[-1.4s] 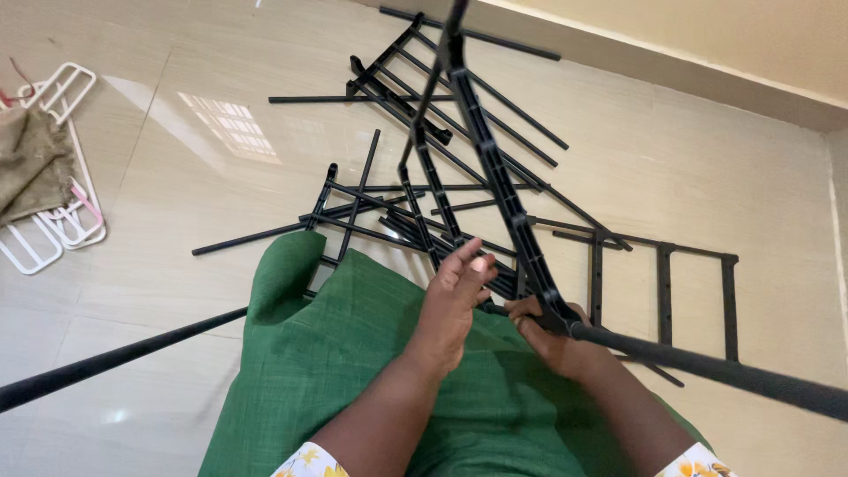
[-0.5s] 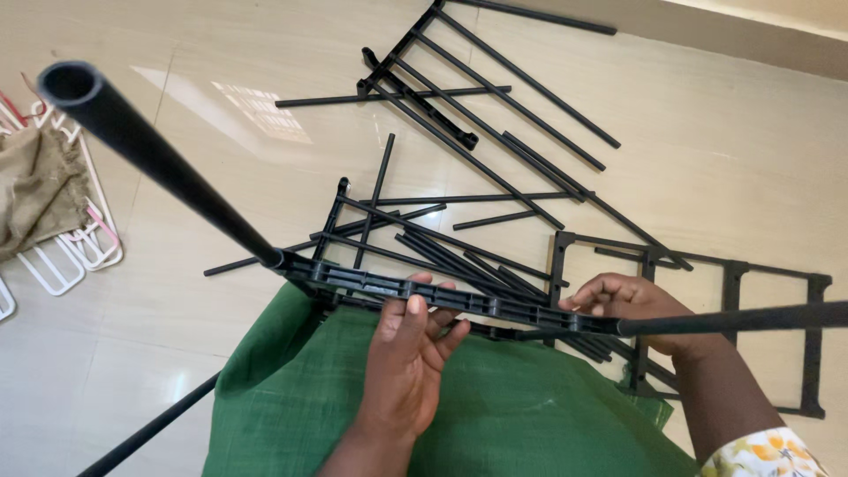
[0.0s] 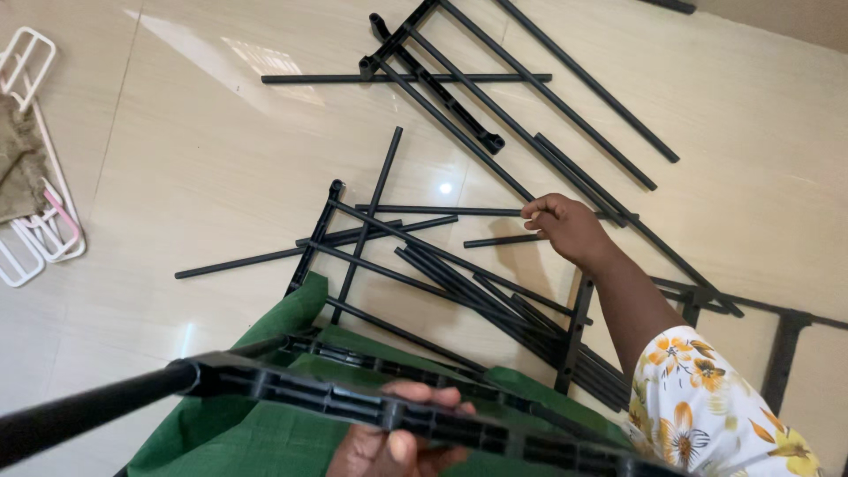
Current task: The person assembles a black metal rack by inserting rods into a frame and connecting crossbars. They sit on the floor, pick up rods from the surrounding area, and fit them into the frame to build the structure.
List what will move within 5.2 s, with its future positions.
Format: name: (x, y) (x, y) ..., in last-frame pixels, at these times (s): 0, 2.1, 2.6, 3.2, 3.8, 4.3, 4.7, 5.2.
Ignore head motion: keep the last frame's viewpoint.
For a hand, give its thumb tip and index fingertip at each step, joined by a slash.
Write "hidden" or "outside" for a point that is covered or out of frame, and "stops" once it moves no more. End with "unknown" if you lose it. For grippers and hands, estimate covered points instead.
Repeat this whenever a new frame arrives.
black rack frame: (424, 413) hidden (355, 425) (374, 420) (349, 410) (341, 429) (322, 451) (331, 446)
black plastic crossbar: (436, 83) (453, 141) (545, 148) (460, 263) (454, 273) stops
short black rod: (506, 240) (506, 240) (506, 240) (506, 240) (506, 240) (506, 240) (516, 235) (510, 282)
short black rod: hidden hidden hidden hidden (534, 297) (541, 286) (543, 267) (546, 238)
right hand: (534, 214)/(524, 212) (521, 205)/(534, 200) (651, 166)/(657, 180) (529, 326)/(535, 325) (532, 302)/(537, 292) (530, 283)/(525, 278) (523, 252)/(516, 240) (477, 302)/(487, 291)

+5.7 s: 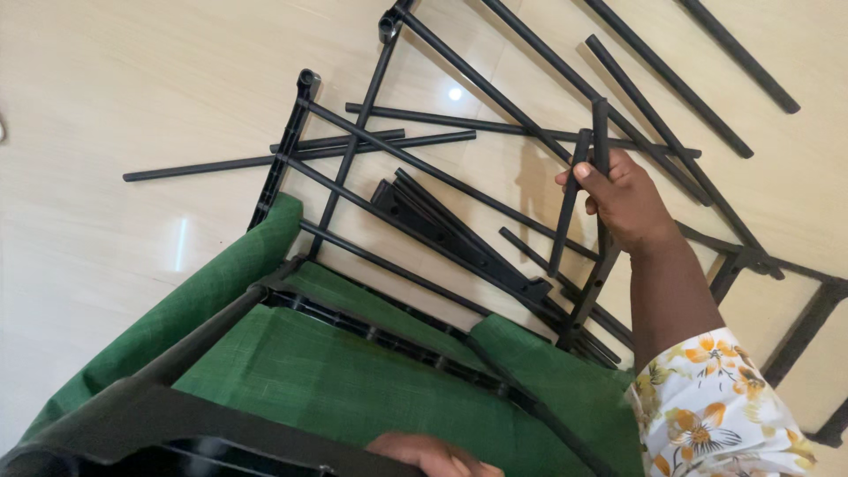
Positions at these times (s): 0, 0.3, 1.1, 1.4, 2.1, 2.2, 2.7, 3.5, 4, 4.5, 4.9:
black rack frame: (325, 431) (326, 427) (273, 428) (304, 429) (378, 432) (380, 431) (421, 400) (480, 393) (537, 383) (495, 348) outside
black plastic crossbar: (458, 242) (458, 242) (458, 242) (458, 242) (458, 242) (458, 242) (473, 260) outside hidden outside outside
short black rod: (570, 203) (495, 186) (484, 189) (514, 222) (547, 235) (514, 257) hidden hidden hidden hidden hidden
short black rod: (602, 166) (497, 173) (543, 173) (561, 214) (548, 206) (510, 238) hidden hidden hidden (644, 441) (636, 422)
short black rod: (338, 140) (338, 140) (374, 168) (462, 203) (537, 267) (556, 306) outside hidden hidden outside outside
left hand: (414, 454)/(467, 459) (410, 458)/(467, 460) (347, 470)/(412, 457) unknown
right hand: (578, 167)/(577, 165) (498, 208)/(503, 193) (471, 174)/(461, 163) (557, 225)/(566, 211) (532, 245)/(553, 229) (512, 268)/(527, 251) (503, 289)/(520, 273) outside unknown

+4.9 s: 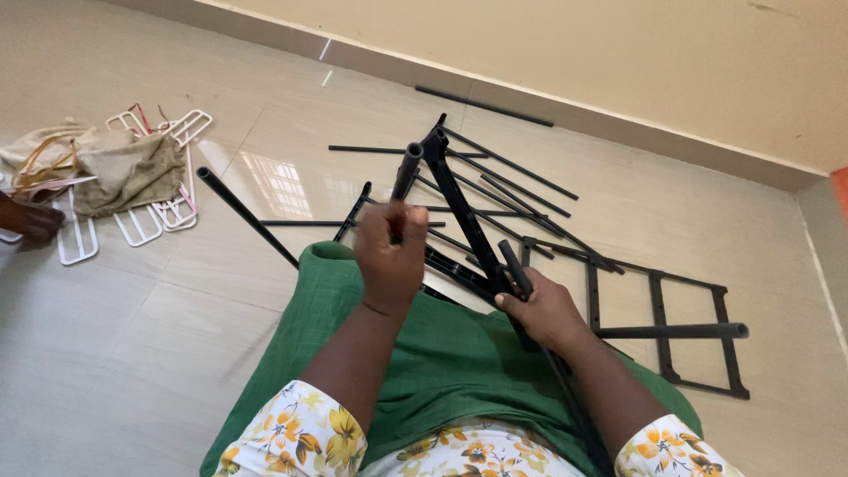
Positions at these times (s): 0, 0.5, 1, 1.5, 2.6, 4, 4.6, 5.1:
black rack frame: (457, 272) (455, 255) (448, 241) (447, 242) (445, 242) (435, 247) (455, 251) (495, 261)
black plastic crossbar: (466, 219) (472, 225) (553, 189) (604, 179) (600, 175) (468, 150) (531, 165) (528, 191)
short black rod: (517, 272) (552, 286) (681, 265) (751, 232) (737, 197) (500, 144) (503, 172) (742, 302)
short black rod: (513, 265) (549, 281) (677, 260) (744, 229) (731, 195) (498, 132) (504, 168) (764, 284)
short black rod: (563, 378) (582, 370) hidden hidden hidden (550, 241) (578, 282) (707, 397)
left hand: (421, 214)/(408, 215) (418, 167)/(401, 134) (438, 160)/(433, 138) (445, 157)/(439, 138) (447, 161)/(441, 134) (454, 172)/(450, 142) (441, 172)/(440, 153) (397, 176)/(403, 167)
right hand: (498, 299)/(511, 282) (525, 306)/(536, 291) (634, 274)/(655, 254) (716, 247)/(722, 216) (699, 215)/(705, 197) (458, 151)/(483, 147) (508, 176)/(514, 139) (713, 278)/(715, 264)

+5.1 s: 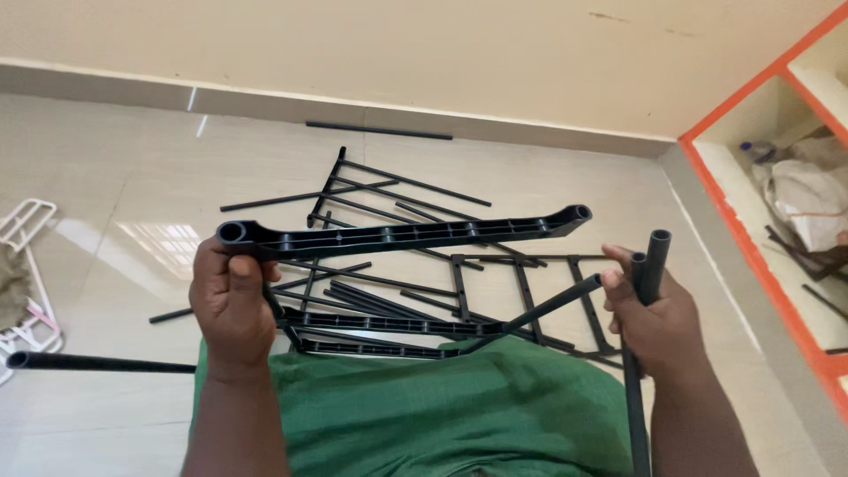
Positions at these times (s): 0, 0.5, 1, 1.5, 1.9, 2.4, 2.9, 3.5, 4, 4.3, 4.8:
black rack frame: (391, 322) (410, 332) (443, 310) (442, 298) (426, 301) (426, 295) (402, 304) (405, 283) (355, 281) (341, 282) (343, 285)
black plastic crossbar: (404, 237) (394, 238) (430, 233) (464, 237) (462, 246) (462, 250) (432, 262) (398, 220) (379, 233) (400, 238) (408, 242)
short black rod: (639, 291) (564, 318) (541, 318) (538, 314) (542, 315) (540, 314) (534, 311) (709, 295) (533, 234) (470, 189) (443, 200)
short black rod: (652, 269) (577, 311) (545, 318) (546, 309) (553, 311) (552, 312) (545, 306) (694, 310) (587, 230) (515, 175) (482, 164)
short black rod: (635, 397) (584, 416) (573, 417) (559, 412) (555, 415) (559, 418) (550, 421) (626, 371) (454, 351) (405, 293) (424, 246)
left hand: (240, 264)/(255, 246) (366, 242)/(328, 201) (559, 241)/(546, 195) (579, 257)/(565, 226) (584, 270)/(571, 238) (579, 285)/(566, 259) (569, 284)/(564, 251) (412, 249)/(400, 202) (444, 347)/(398, 258) (436, 317)/(397, 268) (442, 300)/(396, 242)
right hand: (607, 275)/(607, 257) (539, 314)/(528, 305) (522, 316)/(512, 303) (521, 307)/(516, 295) (523, 310)/(510, 297) (522, 314)/(511, 300) (515, 311)/(508, 304) (695, 262)/(697, 260) (514, 202)/(517, 182) (458, 141)/(455, 134) (495, 151)/(440, 186)

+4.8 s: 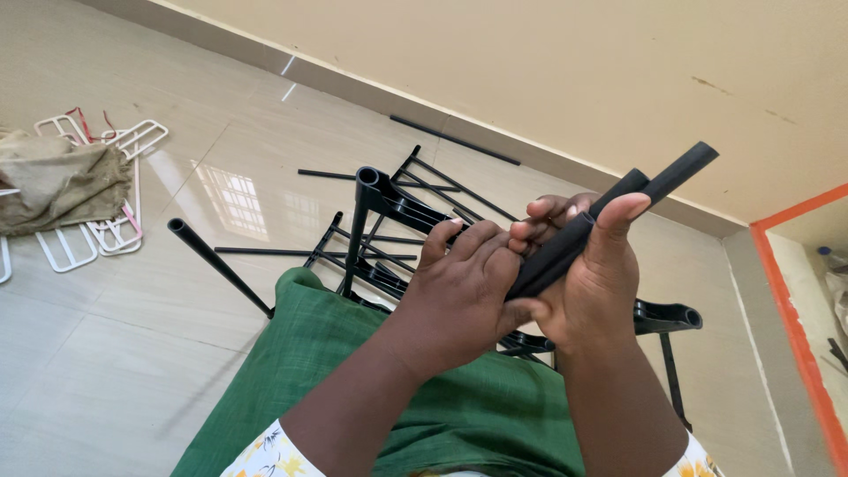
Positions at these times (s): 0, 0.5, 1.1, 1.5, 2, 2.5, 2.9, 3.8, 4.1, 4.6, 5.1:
black rack frame: (457, 278) (458, 286) (462, 278) (463, 270) (454, 272) (451, 271) (457, 269) (479, 291) (476, 294) (484, 279) (480, 291)
black plastic crossbar: (523, 258) (519, 268) (476, 242) (470, 240) (467, 245) (464, 247) (461, 247) (510, 255) (501, 255) (514, 247) (522, 264)
short black rod: (576, 232) (687, 262) (687, 349) (826, 376) (824, 334) (794, 313) (835, 271) (805, 268) (770, 264) (746, 258) (730, 280)
short black rod: (623, 212) (640, 274) (641, 214) (702, 242) (726, 255) (729, 257) (720, 235) (547, 197) (564, 206) (456, 139) (477, 170)
short black rod: (543, 265) (525, 272) (565, 262) (625, 286) (633, 302) (636, 306) (628, 300) (471, 235) (485, 242) (419, 212) (428, 233)
left hand: (542, 315)/(512, 255) (523, 288)/(505, 257) (565, 265)/(556, 250) (615, 297)/(605, 278) (623, 315)/(616, 290) (626, 296)/(616, 295) (620, 295)/(608, 288) (469, 235)/(467, 213) (473, 241)/(475, 217) (429, 217)/(419, 201) (441, 240)/(428, 209)
right hand: (645, 206)/(572, 219) (792, 278)/(683, 275) (655, 296)/(645, 300) outside outside outside outside/(845, 281) (670, 280)/(681, 262) (518, 258)/(525, 248) (546, 254)/(546, 237) (483, 190)/(460, 143)

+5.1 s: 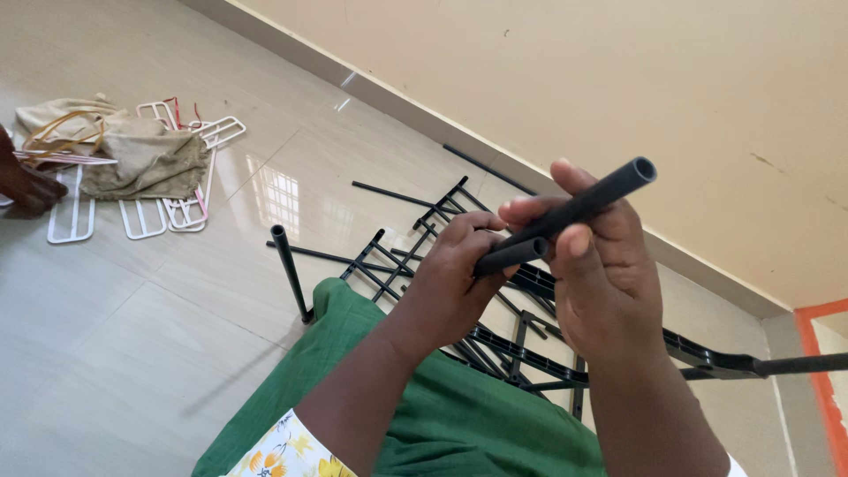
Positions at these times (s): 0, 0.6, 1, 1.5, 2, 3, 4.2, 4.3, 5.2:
black rack frame: (543, 325) (535, 327) (538, 328) (535, 332) (566, 335) (545, 296) (558, 325) (558, 326) (551, 290)
black plastic crossbar: (590, 307) (583, 306) (584, 315) (581, 315) (611, 326) (568, 280) (559, 313) (563, 319) (563, 270)
short black rod: (811, 364) (771, 369) (753, 372) (742, 372) (797, 371) outside outside outside (829, 322)
short black rod: (570, 212) (642, 243) (637, 240) (610, 222) (628, 141) (464, 96) (446, 184) (453, 189) (458, 110)
short black rod: (501, 260) (473, 252) (479, 264) (485, 268) (466, 254) (437, 254) (557, 324) (571, 309) (513, 387)
left hand: (513, 270)/(505, 238) (495, 276)/(493, 246) (497, 285)/(495, 266) (501, 292)/(498, 274) (487, 282)/(487, 259) (475, 251)/(478, 233) (579, 349)/(581, 324) (558, 331)/(557, 327) (548, 250)/(540, 255)
right hand: (585, 233)/(566, 186) (805, 226)/(703, 254) (798, 226)/(700, 265) (722, 180)/(652, 221) (553, 192)/(529, 197) (604, 327)/(626, 288) (604, 356)/(621, 330) (609, 352)/(628, 328) (535, 433)/(539, 419)

